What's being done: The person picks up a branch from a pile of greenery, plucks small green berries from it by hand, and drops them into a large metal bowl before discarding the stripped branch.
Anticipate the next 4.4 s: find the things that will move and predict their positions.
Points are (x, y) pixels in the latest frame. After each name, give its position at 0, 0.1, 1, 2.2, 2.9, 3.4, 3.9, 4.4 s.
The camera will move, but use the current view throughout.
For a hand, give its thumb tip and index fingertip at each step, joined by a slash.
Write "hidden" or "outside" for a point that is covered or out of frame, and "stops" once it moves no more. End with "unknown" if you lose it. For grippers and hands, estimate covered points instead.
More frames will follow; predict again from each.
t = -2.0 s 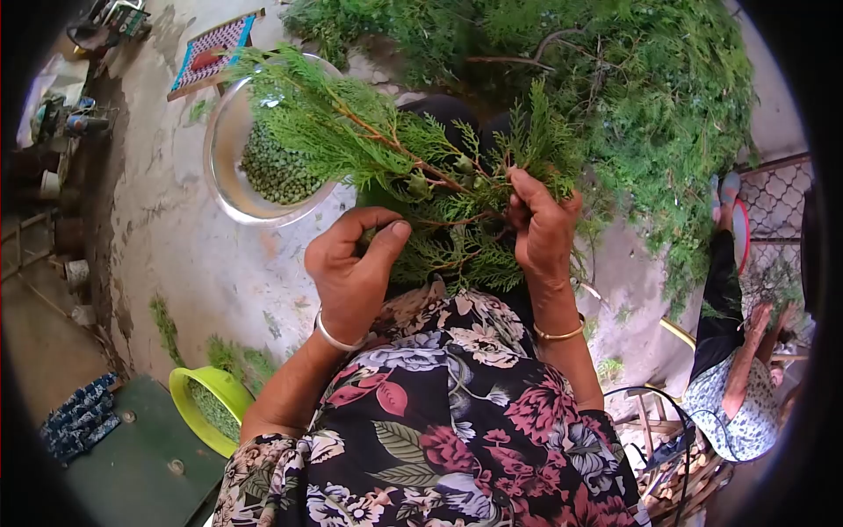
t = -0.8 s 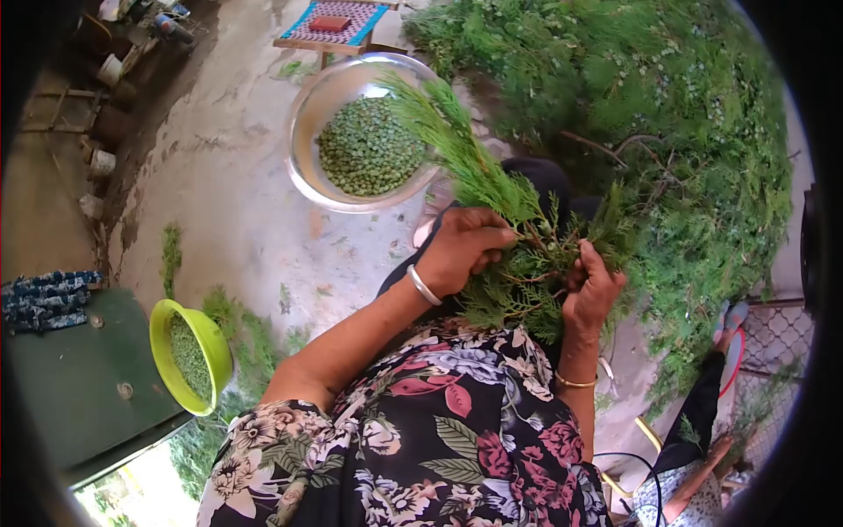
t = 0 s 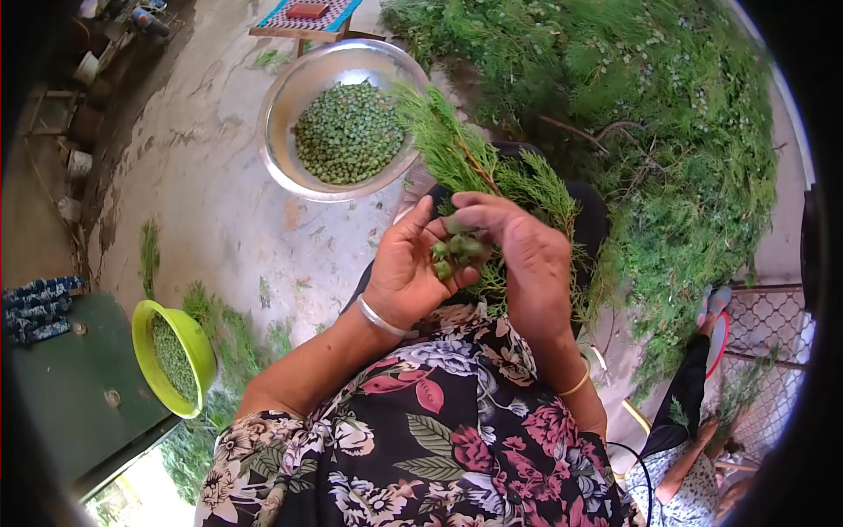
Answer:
leafy cypress branch: (501, 195) (501, 195) (501, 195) (531, 221) stops
left hand: (425, 201)/(463, 211) (421, 200)/(449, 204) (433, 171)/(428, 158) (492, 186)/(480, 191) (462, 145)/(456, 146) (487, 257)/(505, 250) (474, 238)/(480, 230) (499, 209)/(476, 200)
right hand: (524, 215)/(480, 214) (493, 222)/(450, 228) (558, 268)/(577, 240) (599, 248)/(572, 250) (523, 282)/(533, 260) (570, 270)/(572, 266) (566, 265)/(572, 263) (563, 263)/(571, 262)

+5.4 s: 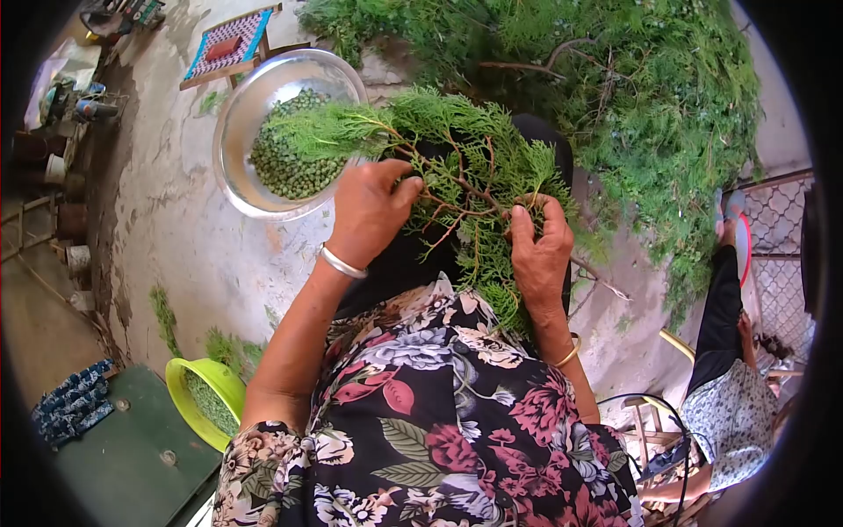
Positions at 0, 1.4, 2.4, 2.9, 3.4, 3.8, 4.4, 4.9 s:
leafy cypress branch: (454, 180) (454, 182) (456, 184) (451, 180) (451, 180) (452, 182) (468, 202) (475, 201)
left hand: (413, 176)/(403, 179) (431, 193)/(423, 182) (424, 213)/(412, 202) (363, 178)/(359, 163) (295, 132)/(279, 113) (400, 183)/(391, 169) (420, 213)/(405, 203) (377, 182)/(379, 172)
right hand: (517, 208)/(524, 206) (520, 207)/(522, 207) (519, 209)/(526, 205) (519, 211)/(526, 206) (517, 208)/(523, 205) (518, 208)/(523, 206) (602, 229)/(620, 215) (565, 256)/(574, 252)

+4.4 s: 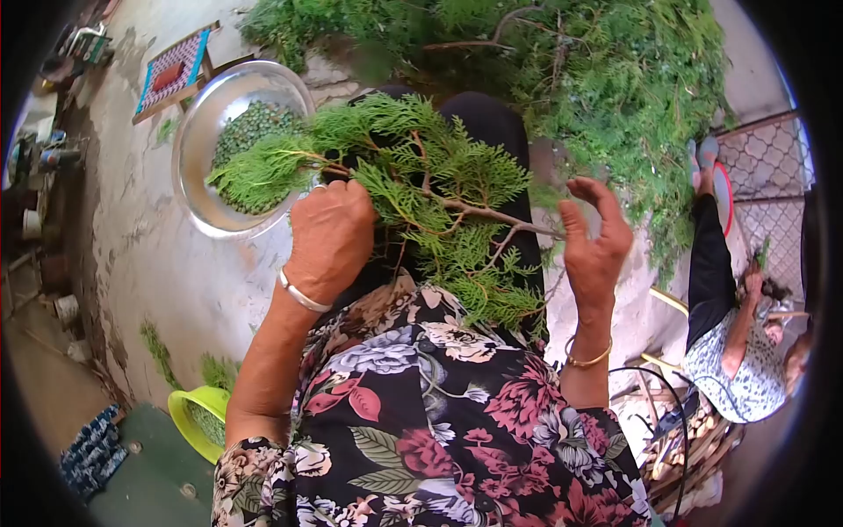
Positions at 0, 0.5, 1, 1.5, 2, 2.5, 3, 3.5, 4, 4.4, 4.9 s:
leafy cypress branch: (415, 194) (425, 191) (528, 132) (657, 118) (584, 37) (589, 56) (617, 84) (615, 85) (482, 60) (475, 84) (413, 116)
left hand: (368, 213)/(350, 206) (317, 190)/(317, 180) (178, 162)/(162, 156) (307, 167)/(299, 156) (581, 229)/(601, 202) (399, 92)/(429, 122) (193, 128)/(218, 107) (558, 257)/(575, 227) (502, 146)/(504, 118) (505, 150)/(523, 124) (444, 217)/(488, 199)
right hand: (561, 201)/(581, 184) (529, 234)/(539, 228) (574, 217)/(569, 218) (637, 224)/(610, 221) (606, 204)/(594, 199) (600, 192)/(589, 201) (621, 214)/(606, 198) (630, 214)/(613, 240) (582, 228)/(578, 227) (568, 244)/(601, 202) (516, 232)/(574, 169)

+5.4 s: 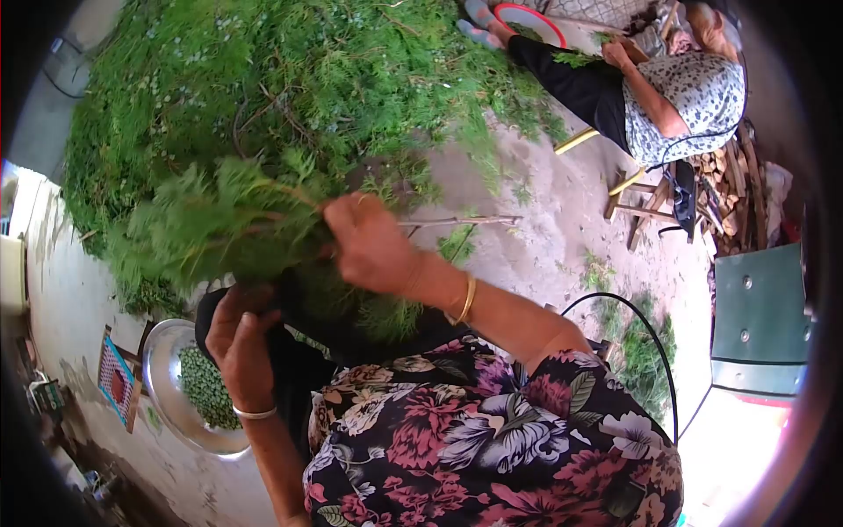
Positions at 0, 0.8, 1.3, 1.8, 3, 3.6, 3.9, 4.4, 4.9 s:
forked woody branch with sparse foliage: (238, 125) (238, 125) (238, 125) (238, 125) (194, 127) (154, 313) (100, 332) (95, 311) (124, 313)
left hand: (249, 311)/(245, 285) (226, 303)/(230, 299) (208, 330)/(212, 329) (257, 205)/(256, 198) (201, 210)/(206, 203) (202, 433)/(225, 420) (149, 430)/(174, 415) (127, 402)/(152, 391) (147, 397)/(170, 376)
right hand: (345, 243)/(332, 216) (559, 237)/(555, 215) (214, 198)/(218, 181) (229, 206)/(224, 192) (240, 93)/(252, 100) (194, 166)/(217, 182) (179, 225)/(197, 236) (188, 317)/(190, 306) (179, 359)/(173, 347)

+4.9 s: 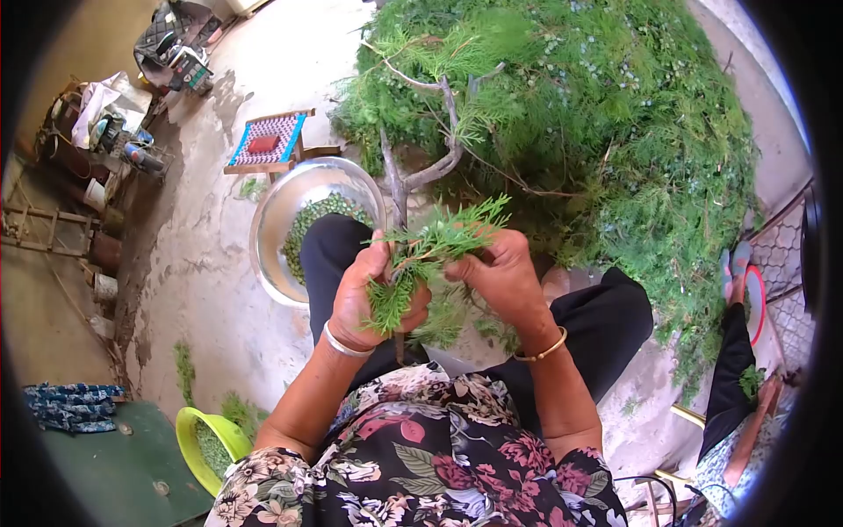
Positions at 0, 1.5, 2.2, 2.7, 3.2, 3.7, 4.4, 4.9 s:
forked woody branch with sparse foliage: (437, 169) (448, 166) (540, 196) (550, 214) (544, 230) (544, 260) (558, 256) (538, 263)
left hand: (369, 233)/(419, 256) (323, 338)/(348, 334) (420, 237)/(402, 204) (375, 178)/(388, 159) (514, 303)/(521, 296) (563, 339)/(562, 330) (450, 222)/(478, 225) (409, 81)/(456, 108)
right hand: (446, 260)/(445, 244) (505, 204)/(519, 173) (547, 238)/(520, 234) (554, 254)/(523, 251) (568, 288)/(543, 268) (590, 285)/(559, 284) (570, 273)/(556, 279) (555, 282)/(534, 292)

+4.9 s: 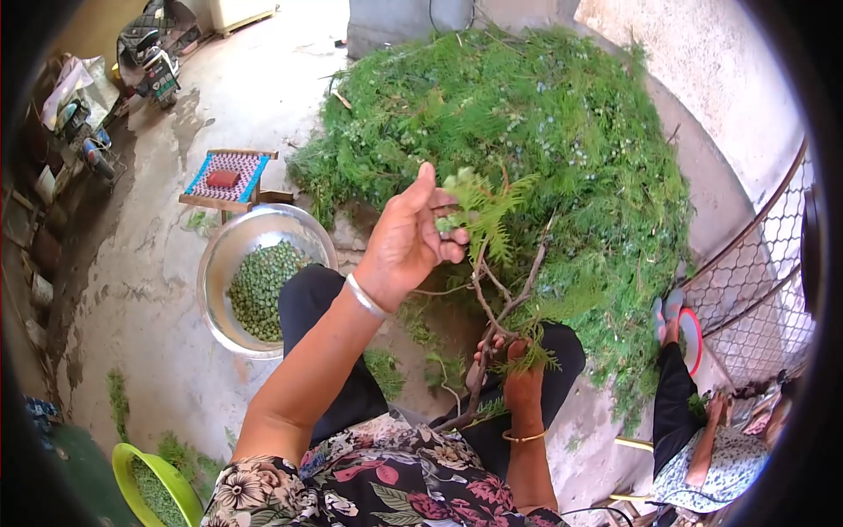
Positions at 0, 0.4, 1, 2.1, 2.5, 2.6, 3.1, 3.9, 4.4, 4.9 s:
forked woody branch with sparse foliage: (498, 323) (497, 323) (494, 330) (561, 302) (572, 306) (573, 311) (560, 295) (538, 311) (606, 268) (528, 386)
left hand: (426, 165)/(458, 194) (443, 156)/(444, 156) (458, 171)/(461, 182) (239, 215)/(223, 205) (406, 342)/(396, 342) (427, 363)/(412, 372) (452, 290)/(454, 272) (512, 355)/(501, 318) (506, 321)/(500, 297) (473, 365)/(479, 353)
right hand: (516, 338)/(496, 347) (511, 341)/(495, 347) (500, 347)/(491, 345) (585, 324)/(551, 333) (618, 323)/(577, 327) (624, 328)/(581, 332) (582, 315)/(558, 319) (518, 313)/(518, 305) (605, 284)/(610, 260) (578, 381)/(575, 362)

